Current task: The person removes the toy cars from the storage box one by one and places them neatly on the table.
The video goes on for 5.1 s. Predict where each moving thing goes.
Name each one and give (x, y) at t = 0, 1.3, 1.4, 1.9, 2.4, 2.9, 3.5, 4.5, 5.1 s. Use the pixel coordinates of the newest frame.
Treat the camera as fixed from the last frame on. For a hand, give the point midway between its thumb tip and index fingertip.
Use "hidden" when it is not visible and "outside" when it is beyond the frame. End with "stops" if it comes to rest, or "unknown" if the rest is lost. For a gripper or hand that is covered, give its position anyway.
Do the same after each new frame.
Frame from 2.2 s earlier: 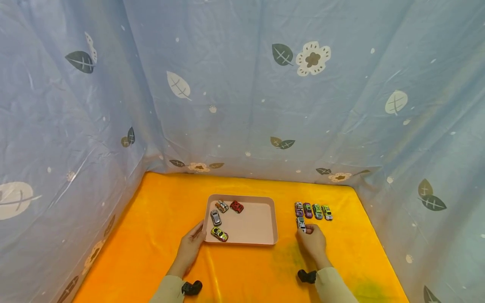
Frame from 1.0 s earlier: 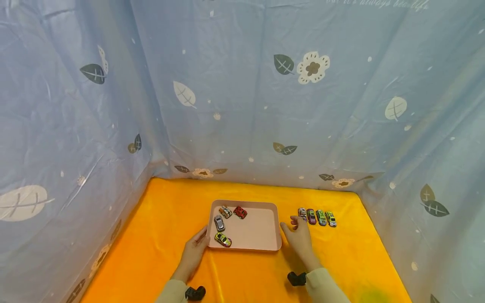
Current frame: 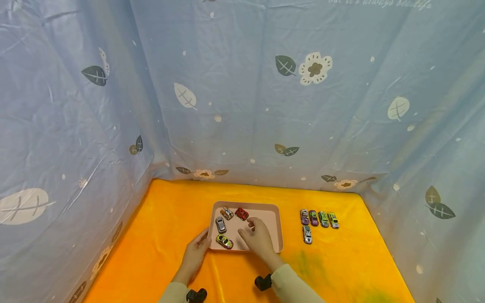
yellow and black toy car: (224, 242) (223, 241) (222, 240) (224, 239) (228, 234) (249, 224) (277, 217) (307, 223) (319, 227)
right hand: (244, 227) (226, 236) (225, 238) (225, 243) (231, 239) (249, 227) (277, 220) (309, 224) (323, 231)

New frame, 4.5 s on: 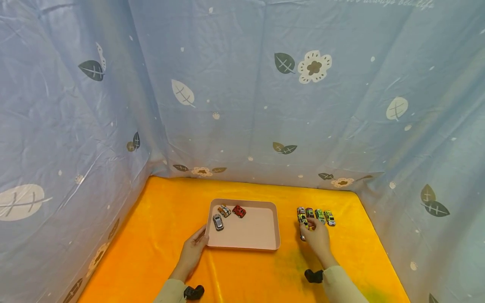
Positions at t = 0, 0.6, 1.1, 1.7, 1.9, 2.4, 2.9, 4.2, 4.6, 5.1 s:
yellow and black toy car: (304, 221) (316, 225) (316, 230) stops
right hand: (305, 222) (319, 229) (319, 234) (307, 217) (296, 214) (272, 210) (257, 210) (239, 214) stops

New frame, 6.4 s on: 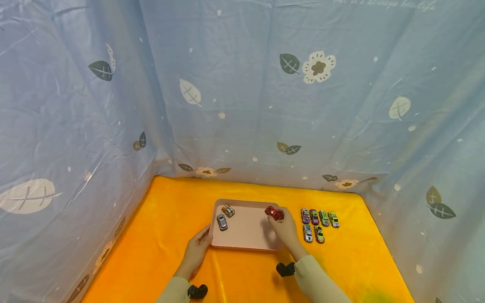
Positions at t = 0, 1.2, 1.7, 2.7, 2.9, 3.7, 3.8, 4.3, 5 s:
red toy car: (274, 213) (316, 223) (328, 227) (333, 235) stops
right hand: (273, 215) (314, 221) (328, 226) (335, 235) (335, 234) (292, 210) (286, 210) (263, 209) (240, 213)

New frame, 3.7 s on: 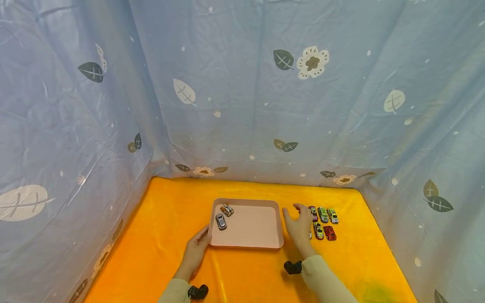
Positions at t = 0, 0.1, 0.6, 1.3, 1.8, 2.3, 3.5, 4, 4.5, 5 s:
orange and white toy car: (227, 210) (227, 210) (227, 210) (227, 210) (227, 209) (227, 210) (243, 211) (263, 207) (284, 208) (309, 211)
right hand: (290, 208) (284, 208) (261, 207) (238, 212) (232, 211) (230, 213) (245, 216) (265, 211) (287, 213) (312, 215)

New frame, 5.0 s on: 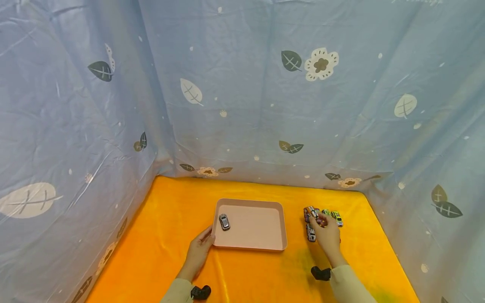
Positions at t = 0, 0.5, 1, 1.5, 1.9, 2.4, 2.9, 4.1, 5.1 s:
orange and white toy car: (314, 213) (336, 221) (347, 230) (347, 234) stops
right hand: (316, 217) (339, 225) (353, 236) (352, 239) (353, 239) (356, 237) (330, 214) (271, 208) (235, 218)

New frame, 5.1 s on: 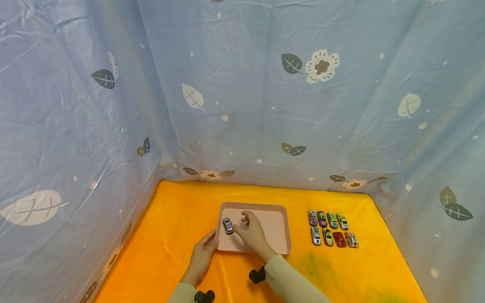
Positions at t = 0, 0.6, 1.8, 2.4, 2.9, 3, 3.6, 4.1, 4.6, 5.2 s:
silver toy car: (228, 226) (228, 225) (240, 217) (270, 211) (293, 215) (297, 217) (308, 227) (321, 246) (321, 256) (320, 257)
right hand: (238, 221) (232, 225) (243, 223) (271, 217) (296, 221) (299, 222) (311, 232) (326, 251) (325, 261) (322, 264)

